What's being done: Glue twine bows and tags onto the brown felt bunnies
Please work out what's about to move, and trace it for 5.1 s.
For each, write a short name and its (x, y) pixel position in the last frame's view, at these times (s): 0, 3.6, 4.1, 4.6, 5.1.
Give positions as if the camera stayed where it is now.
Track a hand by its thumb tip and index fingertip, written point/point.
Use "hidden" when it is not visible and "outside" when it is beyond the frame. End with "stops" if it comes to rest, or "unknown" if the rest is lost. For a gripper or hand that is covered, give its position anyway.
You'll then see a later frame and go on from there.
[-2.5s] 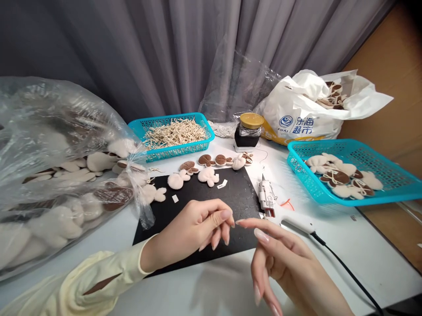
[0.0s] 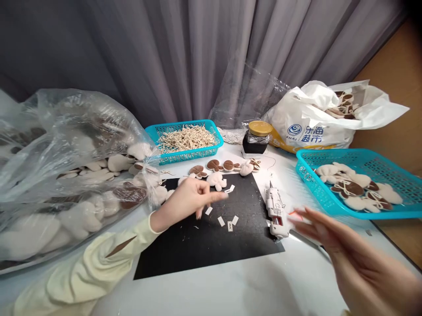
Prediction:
white hot glue gun: (278, 219) (305, 223) (274, 226) stops
brown and white felt bunny: (216, 180) (227, 216) (216, 224) (212, 236) (208, 234)
left hand: (225, 199)/(212, 208) (223, 218)/(226, 220) (220, 231)/(224, 232) (209, 246)/(214, 239) (206, 243)/(212, 237)
right hand: (321, 237)/(307, 215) (305, 246)/(291, 249) (308, 223)/(292, 209) (174, 176)/(173, 179) (181, 178)/(183, 181)

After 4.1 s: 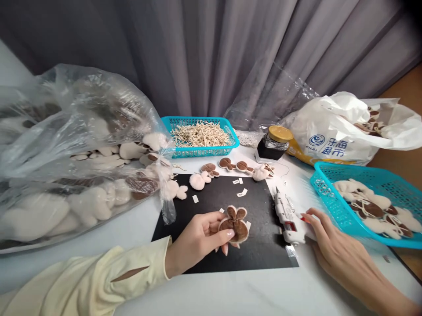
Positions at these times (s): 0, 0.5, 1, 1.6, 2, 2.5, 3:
brown and white felt bunny: (235, 226) (232, 238) (229, 235) (233, 228) (234, 231) (233, 235) (230, 233)
twine bow: hidden hidden (198, 181) (231, 230) (231, 227) (231, 230) (226, 225)
left hand: (239, 234)/(242, 236) (228, 249)/(231, 242) (225, 246)/(230, 240) (236, 237)/(238, 234) (236, 239)/(240, 234) (236, 235)/(237, 236) (233, 227)/(232, 235)
right hand: (323, 237)/(307, 220) (189, 170)/(187, 173) (196, 173)/(197, 176) (249, 237)/(242, 225) (253, 227)/(238, 215) (250, 232)/(240, 230) (249, 231)/(237, 222)

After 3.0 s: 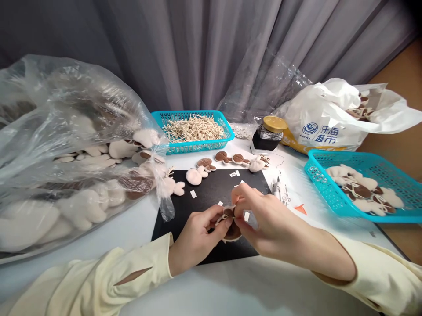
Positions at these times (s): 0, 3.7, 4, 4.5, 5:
white hot glue gun: (279, 192) hidden hidden (312, 221) (285, 186)
brown and white felt bunny: (230, 225) (236, 207) (237, 206) (235, 205) (227, 195)
twine bow: (226, 217) (235, 203) (236, 203) (232, 202) (223, 191)
left hand: (232, 219)/(231, 226) (237, 211)/(243, 209) (237, 212)/(243, 210) (237, 209)/(244, 207) (229, 199)/(235, 197)

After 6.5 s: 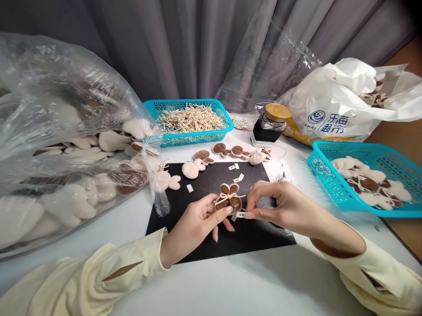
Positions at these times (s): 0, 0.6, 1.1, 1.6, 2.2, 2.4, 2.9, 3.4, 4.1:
brown and white felt bunny: (230, 199) (231, 204) (227, 207) (225, 206) (224, 209) (224, 209) (225, 212) (225, 211) (222, 203)
twine bow: (229, 197) (231, 201) (230, 206) (228, 204) (227, 207) (228, 207) (228, 209) (228, 208) (222, 200)
small white printed tag: (241, 214) (238, 211) (239, 213) (241, 213) (239, 213) (239, 213) (238, 215) (239, 214) (234, 207)
left hand: (232, 208)/(235, 200) (235, 212)/(237, 204) (235, 211)/(236, 206) (235, 210)/(240, 211) (236, 213)/(236, 213) (237, 214)/(236, 215) (235, 213)/(236, 214) (238, 216)/(236, 214) (234, 209)/(234, 210)
right hand: (247, 214)/(250, 216) (245, 209)/(248, 212) (245, 212)/(248, 215) (242, 215)/(245, 216) (244, 216)/(245, 217) (244, 214)/(247, 217) (244, 215)/(246, 220) (243, 211)/(246, 218) (258, 204)/(263, 210)

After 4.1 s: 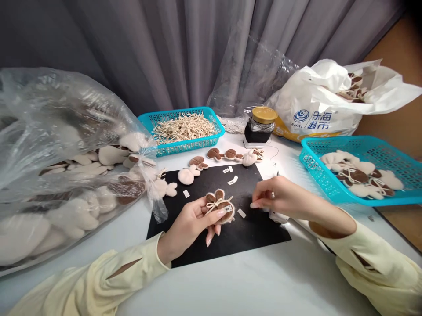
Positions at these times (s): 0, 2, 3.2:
brown and white felt bunny: (220, 206) hidden (368, 170)
left hand: (227, 211)/(228, 212) (230, 220)/(233, 219) (193, 183)/(194, 171)
right hand: (251, 205)/(256, 210) (371, 168)/(369, 159) (317, 233)/(309, 205)

